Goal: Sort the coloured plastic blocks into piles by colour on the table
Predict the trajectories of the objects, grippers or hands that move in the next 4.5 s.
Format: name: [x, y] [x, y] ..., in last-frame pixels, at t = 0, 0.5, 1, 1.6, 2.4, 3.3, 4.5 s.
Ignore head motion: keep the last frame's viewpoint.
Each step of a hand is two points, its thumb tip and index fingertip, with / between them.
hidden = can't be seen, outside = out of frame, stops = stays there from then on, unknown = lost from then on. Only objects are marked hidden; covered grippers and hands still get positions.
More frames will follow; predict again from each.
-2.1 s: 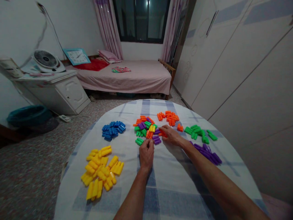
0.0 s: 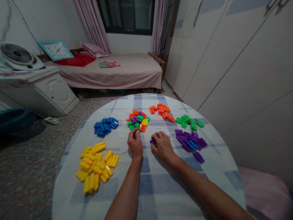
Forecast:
blue plastic block: [192, 145] [192, 145] [194, 144] [156, 137] [105, 115] hidden hidden
long purple plastic block: [152, 141] [165, 146] [181, 152] stops
green plastic block: [133, 135] [133, 135] [133, 135] [133, 135] [133, 135] [134, 134] [153, 137]
right hand: [153, 144]/[151, 140] [178, 157]/[171, 150] [196, 147]/[191, 140] [158, 139]/[157, 136] [159, 141]/[156, 137] [159, 141]/[154, 140] [155, 143]/[153, 135]

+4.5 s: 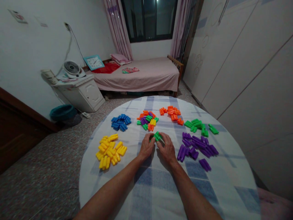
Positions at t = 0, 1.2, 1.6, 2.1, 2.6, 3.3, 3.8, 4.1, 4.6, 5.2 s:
green plastic block: [158, 136] [153, 148] [159, 145] [163, 142] [159, 143] [217, 137] [216, 139] stops
left hand: [154, 138]/[155, 136] [145, 130]/[143, 128] [149, 131]/[148, 130] [151, 132]/[151, 131] stops
right hand: [158, 142]/[158, 134] [151, 150]/[151, 144] [159, 145]/[157, 142] [167, 149]/[168, 136] [160, 146]/[157, 140] [216, 138]/[217, 133] [210, 139]/[207, 137] [195, 142]/[193, 138] [182, 132]/[182, 129] [172, 120]/[172, 118]

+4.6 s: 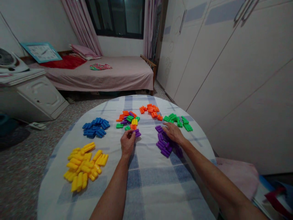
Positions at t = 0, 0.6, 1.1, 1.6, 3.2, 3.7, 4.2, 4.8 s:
purple plastic block: [138, 133] [138, 133] [142, 135] [158, 142] hidden hidden hidden hidden
green plastic block: [119, 126] [119, 126] [119, 126] [119, 126] [119, 124] hidden hidden [128, 139]
green plastic block: [127, 128] [127, 128] [127, 128] [127, 128] [127, 128] [128, 129] [129, 136] [133, 137]
left hand: [135, 132]/[134, 131] [136, 131]/[135, 131] [142, 134]/[140, 132] [135, 132]/[135, 132] [128, 131]/[122, 123] [129, 130]/[126, 127] [129, 139]/[128, 134] [133, 139]/[129, 133]
right hand: [163, 127]/[162, 124] [152, 117]/[153, 115] [143, 138]/[140, 131] [159, 141]/[157, 135] [143, 148]/[138, 149] stops

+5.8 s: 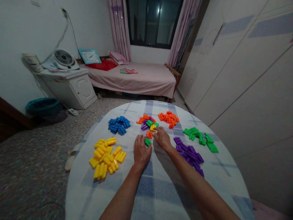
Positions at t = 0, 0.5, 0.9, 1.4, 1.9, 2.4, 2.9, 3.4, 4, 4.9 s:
yellow plastic block: [153, 128] [153, 133] [157, 136] [159, 137] [126, 139] hidden hidden hidden hidden hidden
green plastic block: hidden hidden [140, 140] [140, 140] [140, 140] [140, 140] [143, 141] [147, 147] [148, 149] [202, 147]
green plastic block: [148, 142] [148, 142] [148, 142] [148, 143] [148, 143] [148, 143] [148, 143] [153, 146] [153, 146] [210, 144]
left hand: [148, 145]/[147, 137] [148, 145]/[148, 138] [152, 147]/[156, 144] [157, 138]/[159, 136] [125, 142]/[125, 137] [127, 144]/[126, 138] [139, 140]/[142, 136] [142, 142]/[145, 138] [147, 143]/[147, 139] [141, 142]/[144, 140]
right hand: [155, 133]/[153, 129] [156, 136]/[154, 130] [158, 157]/[154, 151] [160, 155]/[156, 151] [160, 156]/[155, 152] [160, 156]/[155, 152] [160, 156]/[155, 152] [151, 155]/[154, 142] [147, 153]/[147, 145] [207, 150]/[204, 144]

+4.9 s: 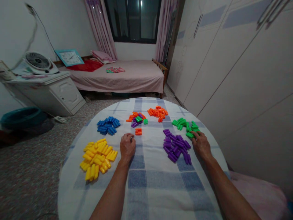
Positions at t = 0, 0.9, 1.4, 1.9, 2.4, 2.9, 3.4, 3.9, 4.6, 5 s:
green plastic block: [146, 122] [146, 120] [147, 120] [144, 123] [144, 124] [176, 114] hidden hidden hidden hidden
green plastic block: [139, 119] [139, 119] [145, 122] [143, 126] [143, 127] [174, 122] hidden hidden hidden hidden
purple plastic block: [141, 115] [141, 115] [141, 115] [141, 115] [141, 115] [141, 115] [141, 115] [141, 115] [139, 121] [138, 122]
right hand: [194, 137]/[191, 132] [138, 119]/[141, 117] [147, 123]/[146, 118] [145, 127]/[143, 121] [146, 127]/[146, 125] [177, 117]/[177, 115] [184, 121]/[186, 120] [143, 118]/[140, 112] [140, 123]/[139, 122] [139, 123]/[139, 122]

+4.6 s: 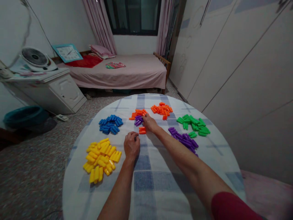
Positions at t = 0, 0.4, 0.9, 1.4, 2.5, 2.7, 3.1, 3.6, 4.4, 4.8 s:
purple plastic block: [142, 119] [141, 120] [163, 144] [165, 149] stops
orange plastic block: hidden hidden [146, 114] [146, 114] [146, 114] [146, 114] [146, 114] [146, 114] [148, 105] [151, 106]
right hand: [144, 121]/[143, 120] [143, 121]/[142, 119] [167, 146]/[164, 146] [192, 136]/[187, 131] [183, 124]/[195, 115] [168, 120]/[175, 108] [155, 115]/[161, 105] [150, 113]/[149, 105] [148, 107]/[146, 104] [141, 115]/[135, 111]

